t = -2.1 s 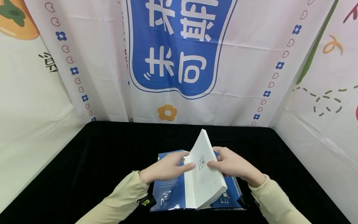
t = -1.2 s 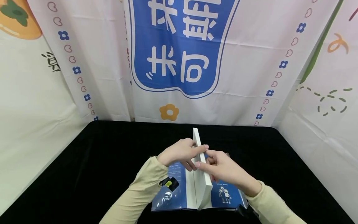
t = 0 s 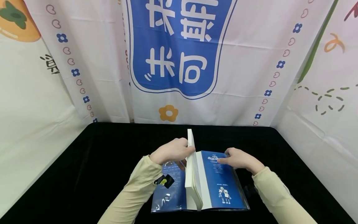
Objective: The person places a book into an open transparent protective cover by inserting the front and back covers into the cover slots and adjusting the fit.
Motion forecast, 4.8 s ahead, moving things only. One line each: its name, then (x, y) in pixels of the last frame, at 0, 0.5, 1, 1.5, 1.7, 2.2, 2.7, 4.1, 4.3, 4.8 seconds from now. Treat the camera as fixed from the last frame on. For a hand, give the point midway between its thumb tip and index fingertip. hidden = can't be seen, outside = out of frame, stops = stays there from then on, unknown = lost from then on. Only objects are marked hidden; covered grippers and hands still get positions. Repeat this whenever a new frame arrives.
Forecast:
left hand: (189, 152) (188, 151) (189, 151) (190, 151) (190, 151) (188, 151) (174, 154) (156, 166) stops

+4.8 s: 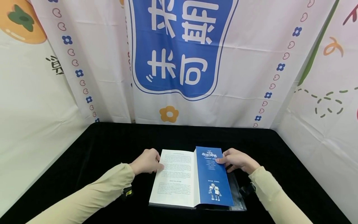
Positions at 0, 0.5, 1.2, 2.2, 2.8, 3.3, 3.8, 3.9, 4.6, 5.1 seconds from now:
left hand: (155, 168) (158, 158) (188, 154) (197, 161) (194, 159) stops
right hand: (212, 162) (212, 162) (212, 162) (212, 162) (212, 161) (210, 160) (209, 159) (208, 158) (202, 156) (200, 156)

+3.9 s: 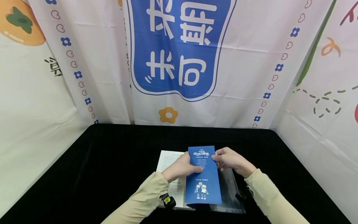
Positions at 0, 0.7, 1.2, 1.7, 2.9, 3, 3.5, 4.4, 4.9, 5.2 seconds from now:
blue paperback book: (192, 179) (189, 180) (188, 180) stops
left hand: (193, 159) (192, 158) (193, 161) (191, 162) (194, 164) (194, 164) (193, 168) (195, 168) (194, 172) (193, 172)
right hand: (207, 159) (201, 157) (199, 157) (202, 156) (208, 176) stops

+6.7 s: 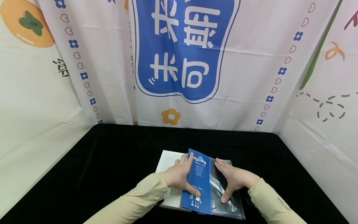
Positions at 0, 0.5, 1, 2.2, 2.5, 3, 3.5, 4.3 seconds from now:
left hand: (192, 171) (191, 170) (187, 166) (186, 176) stops
right hand: (212, 179) (212, 180) (215, 180) (228, 174) stops

